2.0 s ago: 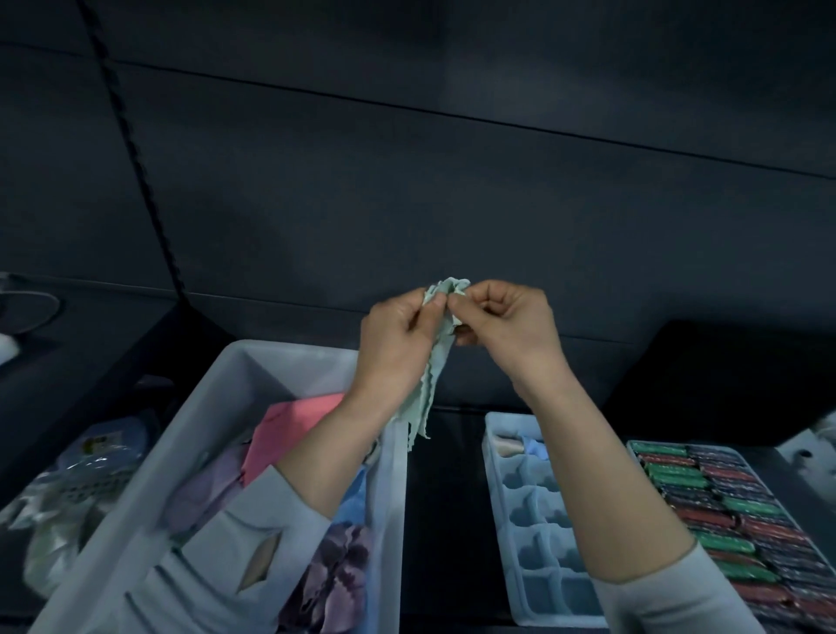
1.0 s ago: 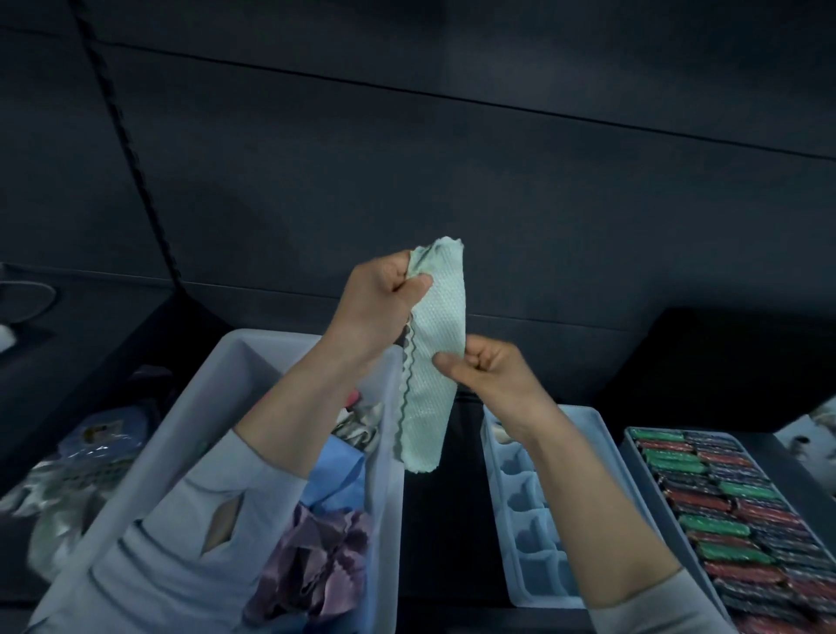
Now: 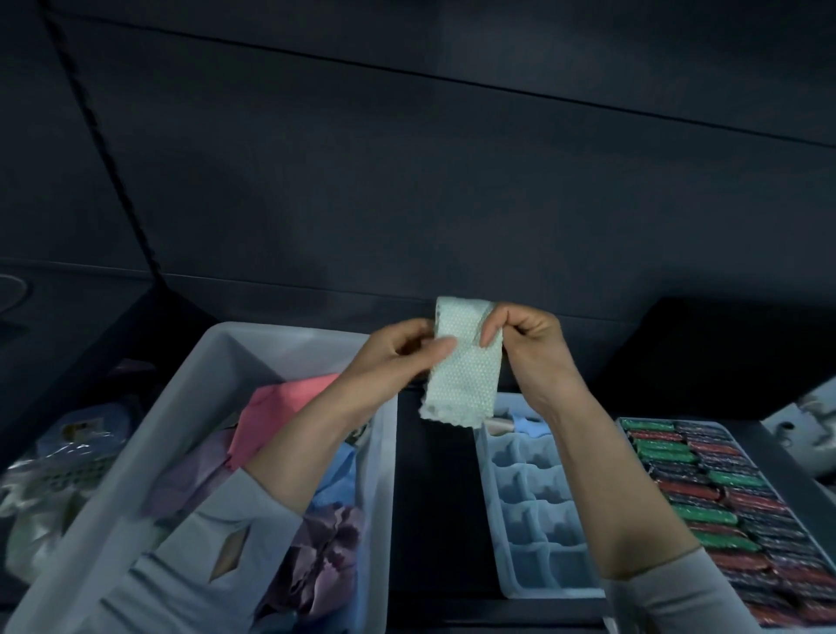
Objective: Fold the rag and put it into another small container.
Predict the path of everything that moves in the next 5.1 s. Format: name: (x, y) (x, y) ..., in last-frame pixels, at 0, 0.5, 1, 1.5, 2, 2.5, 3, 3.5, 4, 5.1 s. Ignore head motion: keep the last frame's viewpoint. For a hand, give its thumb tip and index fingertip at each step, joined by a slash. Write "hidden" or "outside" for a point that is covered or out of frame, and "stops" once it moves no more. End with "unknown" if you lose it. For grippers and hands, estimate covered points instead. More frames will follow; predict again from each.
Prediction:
mint green cloth: (462, 362) (454, 383) (440, 348) (441, 364) (444, 366) (446, 394) (455, 406) (504, 440) (590, 425) hidden
left hand: (451, 340)/(460, 340) (448, 370)/(453, 362) (420, 324)/(439, 357) (447, 360)/(445, 338) (452, 363)/(451, 339) (423, 366)/(448, 353) (457, 393)/(460, 377) (497, 435)/(500, 418) (537, 441)/(541, 417) (502, 421)/(512, 401)
right hand: (499, 337)/(480, 342) (484, 347)/(471, 315) (455, 358)/(451, 344) (472, 341)/(481, 331) (459, 342)/(463, 344) (466, 369)/(453, 363) (483, 388)/(472, 376) (532, 445)/(512, 427) (604, 430)/(602, 418) (554, 436)/(539, 420)

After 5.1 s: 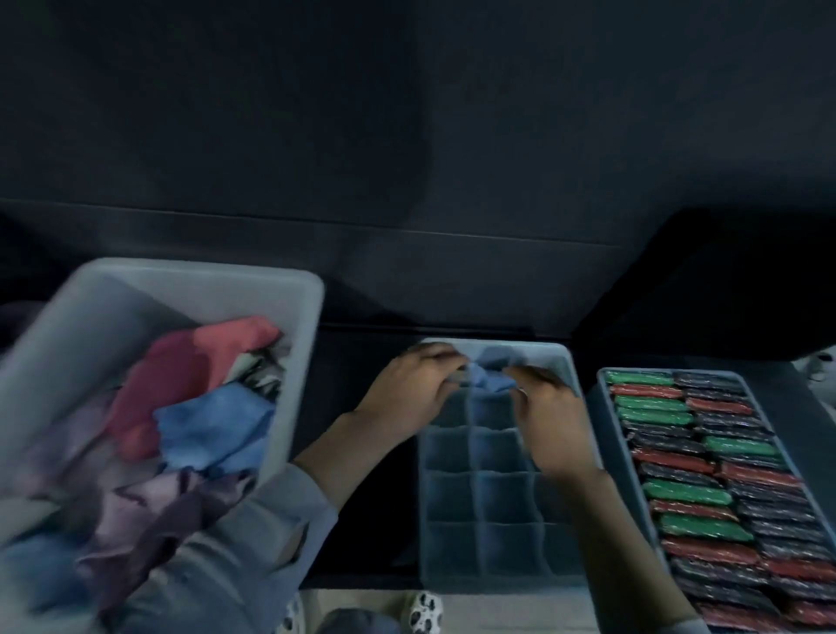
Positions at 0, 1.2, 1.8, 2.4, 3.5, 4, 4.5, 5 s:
light blue cloth: (216, 429) (166, 362) (84, 363) (163, 383) (207, 367) (236, 351) (215, 371) (233, 334)
left hand: (445, 380)/(461, 354) (146, 341)/(134, 336) (84, 232)/(91, 235) (123, 242)/(148, 271) (215, 312)/(247, 303) (240, 335)/(251, 283) (188, 287)/(275, 346) (250, 364)/(266, 326)
right hand: (516, 394)/(499, 374) (207, 282)/(245, 289) (131, 313)/(74, 318) (161, 255)/(179, 245) (227, 325)/(235, 324) (246, 302)/(274, 271) (225, 395)/(216, 367) (248, 363)/(272, 365)

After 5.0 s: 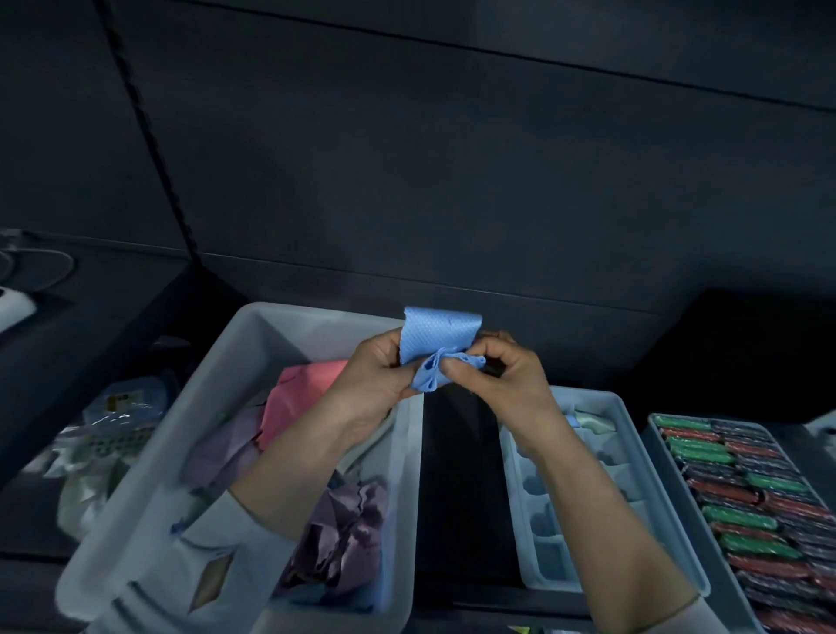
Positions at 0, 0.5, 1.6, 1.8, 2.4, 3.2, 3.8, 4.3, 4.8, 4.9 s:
light blue cloth: (439, 345) (453, 353) (551, 471) (558, 440) (521, 438) (516, 449) (523, 448) (530, 447) stops
gray cloth: (367, 446) (367, 446) (367, 446) (367, 446) (367, 446) (367, 446) (367, 446) (356, 422) (369, 355) (377, 345)
left hand: (443, 368)/(453, 343) (443, 371)/(450, 332) (533, 480)/(533, 444) (520, 474)/(510, 437) (516, 474)/(513, 438) (520, 472)/(518, 439) (373, 403)/(377, 386) (366, 376)/(367, 372) (384, 270)/(356, 287) (383, 277)/(348, 285)
right hand: (442, 367)/(457, 370) (457, 369)/(459, 345) (560, 482)/(556, 468) (562, 444)/(556, 432) (534, 441)/(530, 431) (527, 454)/(524, 446) (477, 429)/(465, 415) (433, 442)/(403, 439) (417, 279)/(415, 291) (428, 253)/(428, 262)

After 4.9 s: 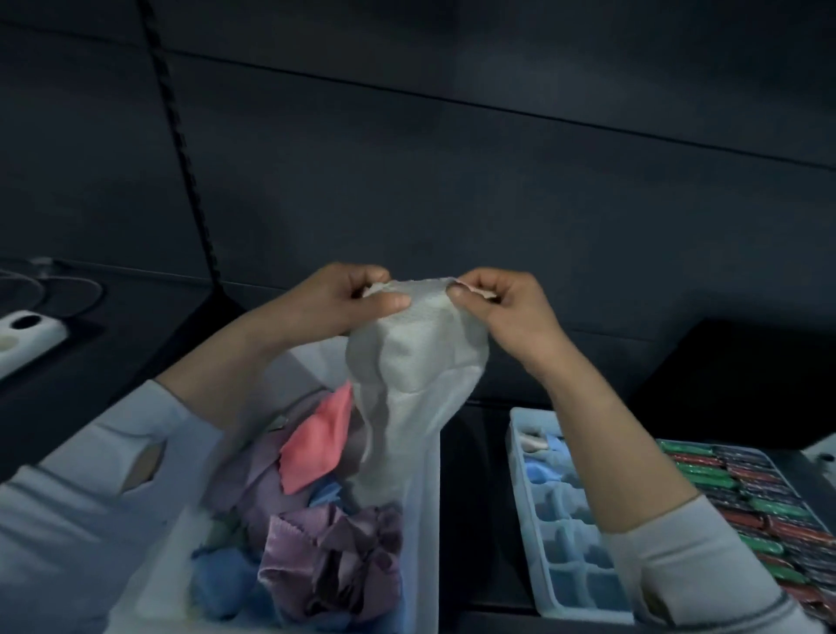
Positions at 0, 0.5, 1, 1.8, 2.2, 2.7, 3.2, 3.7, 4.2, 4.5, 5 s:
gray cloth: (408, 373) (501, 369) (427, 361) (458, 378) (465, 381) (448, 358) (455, 371) (467, 357) (452, 337) (455, 352) (469, 349)
left hand: (412, 309)/(378, 316) (395, 318)/(397, 290) (378, 254)/(358, 287) (471, 330)/(460, 329) (447, 314)/(433, 310) (442, 276)/(449, 273) (437, 275)/(439, 284) (483, 291)/(478, 273) (440, 249)/(456, 249) (452, 306)/(458, 313) (426, 336)/(454, 331)
right hand: (451, 287)/(452, 295) (500, 285)/(502, 297) (487, 359)/(490, 362) (479, 303)/(463, 310) (480, 315)/(475, 315) (506, 288)/(502, 291) (500, 286)/(515, 297) (484, 269)/(473, 286) (469, 341)/(455, 334) (465, 342)/(456, 350) (486, 344)/(478, 344)

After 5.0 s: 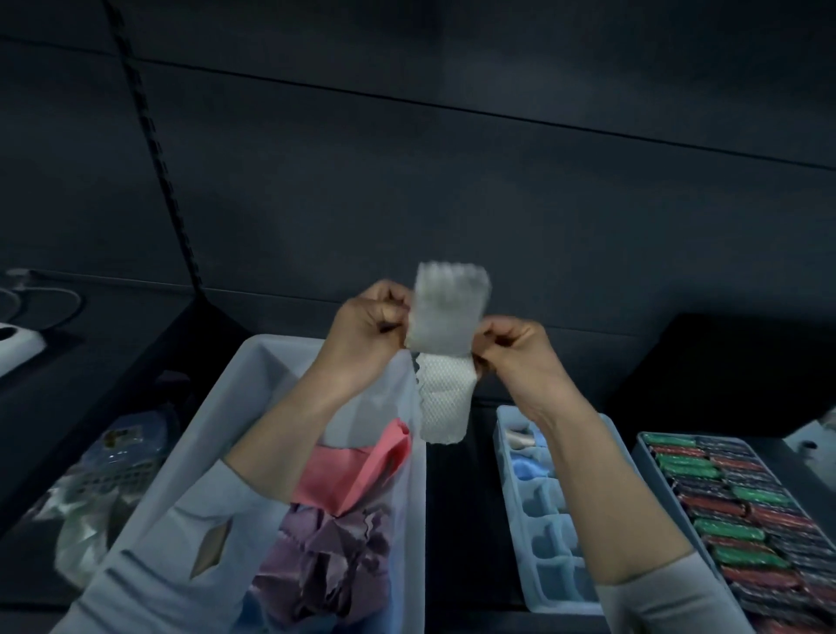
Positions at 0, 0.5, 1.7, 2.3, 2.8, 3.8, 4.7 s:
gray cloth: (445, 346) (431, 365) (429, 328) (471, 381) (564, 476) (578, 460) (559, 465)
pink cloth: (350, 472) (350, 472) (350, 472) (350, 472) (350, 472) (350, 472) (405, 433)
left hand: (406, 336)/(432, 330) (406, 322)/(439, 319) (423, 361)/(433, 330) (459, 393)/(466, 368) (518, 461)/(527, 461) (517, 488)/(517, 455) (392, 433)/(382, 447)
right hand: (466, 342)/(457, 342) (466, 318)/(455, 301) (438, 351)/(449, 364) (478, 389)/(465, 375) (547, 472)/(538, 469) (561, 469)/(551, 453) (430, 444)/(423, 421)

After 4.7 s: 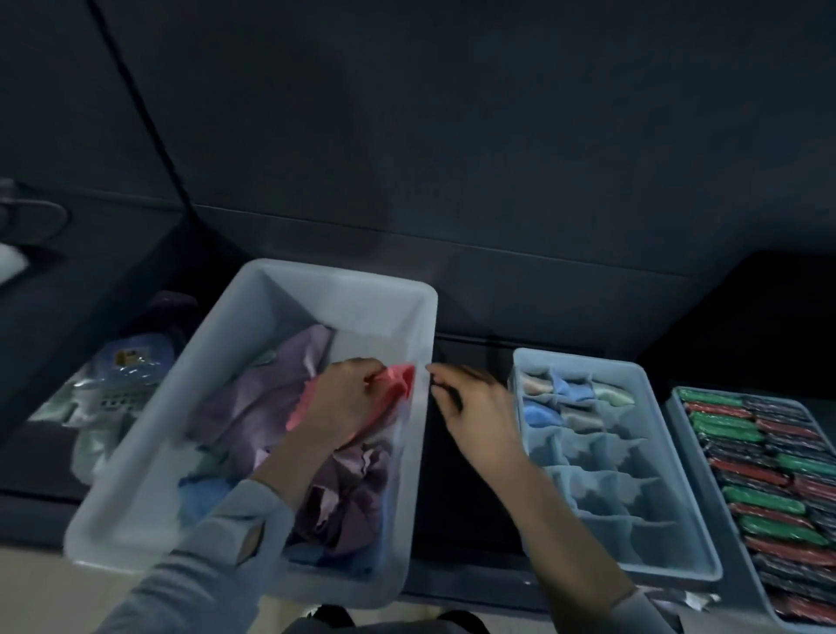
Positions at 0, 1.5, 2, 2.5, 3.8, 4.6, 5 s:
pink cloth: (366, 396) (407, 313) (397, 299) (425, 323) (427, 318) (438, 307) (445, 314)
left hand: (391, 374)/(380, 388) (384, 240)/(386, 235) (371, 196)/(384, 230) (385, 227)/(398, 217) (426, 296)/(436, 289) (410, 265)/(421, 271) (423, 269)/(435, 236)
right hand: (432, 389)/(425, 364) (440, 244)/(443, 243) (454, 236)/(463, 246) (439, 275)/(438, 263) (480, 182)/(513, 177) (471, 264)/(451, 239) (471, 254)/(458, 241)

